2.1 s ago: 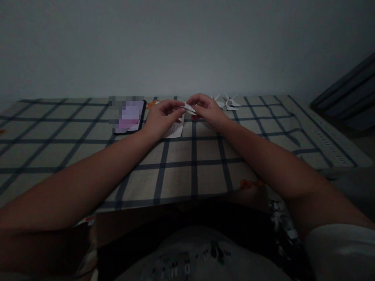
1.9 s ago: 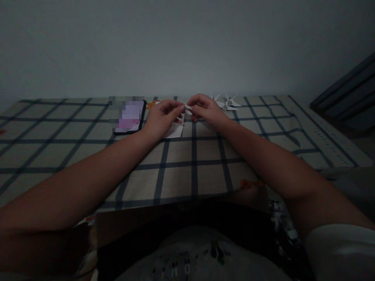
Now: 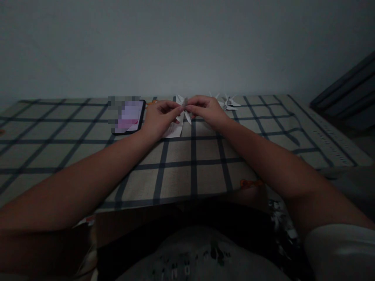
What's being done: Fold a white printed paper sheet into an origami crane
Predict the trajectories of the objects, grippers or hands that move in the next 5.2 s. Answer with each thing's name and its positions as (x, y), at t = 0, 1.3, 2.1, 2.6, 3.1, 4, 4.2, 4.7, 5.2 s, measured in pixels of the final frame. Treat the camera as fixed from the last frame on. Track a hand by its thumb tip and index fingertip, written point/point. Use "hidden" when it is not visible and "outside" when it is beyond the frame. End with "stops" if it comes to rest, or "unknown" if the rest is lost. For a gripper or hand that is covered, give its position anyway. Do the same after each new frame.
left hand: (185, 108)/(179, 110) (183, 110)/(180, 108) (186, 110)/(176, 108) (183, 113)/(176, 107) (185, 113)/(177, 107) (188, 109)/(182, 109) (188, 109)/(179, 114) (189, 111)/(185, 113) (190, 114)/(189, 116)
right hand: (182, 108)/(187, 108) (184, 107)/(186, 105) (182, 109)/(187, 104) (182, 110)/(187, 107) (182, 110)/(187, 99) (183, 109)/(187, 98) (182, 108)/(188, 105) stops

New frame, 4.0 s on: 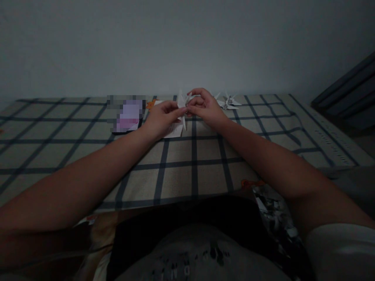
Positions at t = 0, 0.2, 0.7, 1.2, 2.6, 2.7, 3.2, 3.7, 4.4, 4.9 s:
left hand: (189, 108)/(182, 108) (189, 108)/(180, 114) (190, 110)/(185, 112) (190, 114)/(189, 115) (183, 106)/(181, 109) (183, 105)/(180, 109) (184, 105)/(183, 105) (183, 107)/(182, 107) (181, 106)/(179, 106) (182, 105)/(178, 103)
right hand: (183, 108)/(188, 97) (182, 107)/(188, 104) (184, 103)/(189, 106) (185, 104)/(189, 105) (182, 106)/(186, 106) (181, 109)/(185, 109) (183, 102)/(187, 105) (183, 105)/(187, 104) (185, 111)/(181, 111) (183, 106)/(184, 104)

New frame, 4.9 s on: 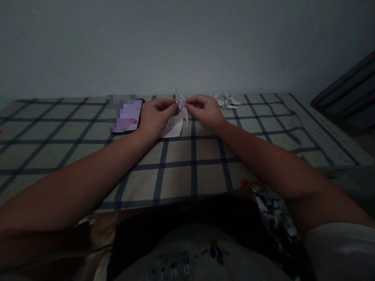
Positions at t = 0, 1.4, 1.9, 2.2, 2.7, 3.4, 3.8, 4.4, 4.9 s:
left hand: (182, 105)/(177, 102) (183, 105)/(180, 106) (182, 108)/(178, 105) (184, 111)/(177, 98) (183, 110)/(177, 106) (181, 108)/(173, 94) (182, 106)/(173, 93) (184, 110)/(176, 92) (186, 114)/(179, 94)
right hand: (182, 106)/(184, 104) (182, 105)/(185, 108) (181, 105)/(186, 101) (182, 108)/(184, 100) (188, 111)/(179, 101) (184, 110)/(186, 113) (181, 111)/(181, 113) (183, 108)/(180, 93) (187, 104)/(181, 89)

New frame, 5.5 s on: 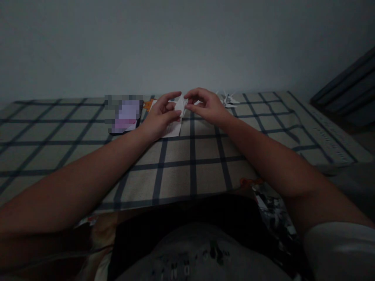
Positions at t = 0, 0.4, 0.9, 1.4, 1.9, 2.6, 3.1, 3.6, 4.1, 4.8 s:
left hand: (182, 115)/(180, 95) (183, 118)/(182, 97) (186, 117)/(183, 107) (184, 109)/(181, 109) (181, 104)/(179, 104) (182, 105)/(181, 102) (182, 107)/(188, 100) (186, 110)/(187, 102) (180, 104)/(172, 107) (178, 99)/(173, 103)
right hand: (185, 108)/(184, 99) (186, 110)/(186, 106) (184, 107)/(186, 106) (184, 107)/(185, 108) (181, 107)/(182, 109) (184, 102)/(186, 108) (181, 106)/(185, 111) (183, 111)/(182, 112) (185, 107)/(187, 109) (185, 95)/(191, 100)

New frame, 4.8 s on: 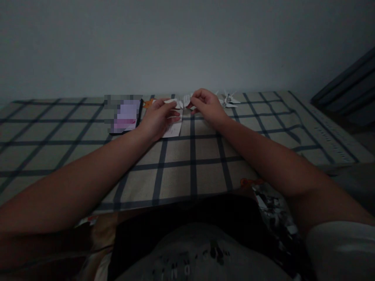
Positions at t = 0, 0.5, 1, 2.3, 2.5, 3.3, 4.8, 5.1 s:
white origami crane: (182, 104) (181, 106) (184, 100) (184, 99) (185, 101) (235, 106) (236, 110) (236, 110)
left hand: (178, 99)/(173, 103) (180, 101)/(175, 104) (175, 97)/(170, 95) (173, 105)/(171, 96) (173, 106)/(172, 96) (223, 105)/(221, 103) (169, 102)/(168, 95) (172, 104)/(175, 101)
right hand: (185, 94)/(191, 99) (181, 99)/(186, 102) (188, 92)/(191, 91) (194, 97)/(193, 91) (195, 97)/(195, 92) (246, 104)/(244, 102) (169, 118)/(167, 120) (169, 139)/(167, 128)

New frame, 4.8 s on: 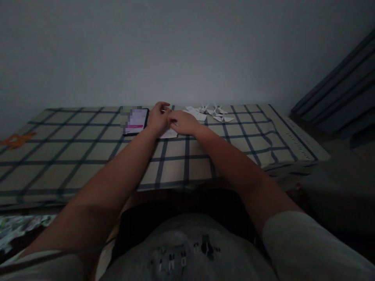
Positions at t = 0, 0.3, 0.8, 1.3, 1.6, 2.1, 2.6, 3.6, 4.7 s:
white printed paper sheet: (169, 131) (169, 131) (168, 121) (168, 118) (169, 114) (172, 109) (170, 112) (174, 111) (185, 103)
left hand: (170, 111)/(169, 106) (173, 113)/(175, 111) (171, 111)/(173, 108) (167, 108)/(168, 105) (156, 97)/(159, 98) (162, 114)/(162, 112) (172, 120)/(167, 117) (172, 120)/(165, 113) (173, 120)/(164, 114)
right hand: (169, 124)/(168, 126) (169, 140)/(168, 132) (176, 125)/(176, 129) (175, 123)/(179, 124) (178, 111)/(180, 113) (183, 106)/(184, 109) (174, 111)/(176, 113) (186, 106)/(186, 109) (200, 98)/(198, 100)

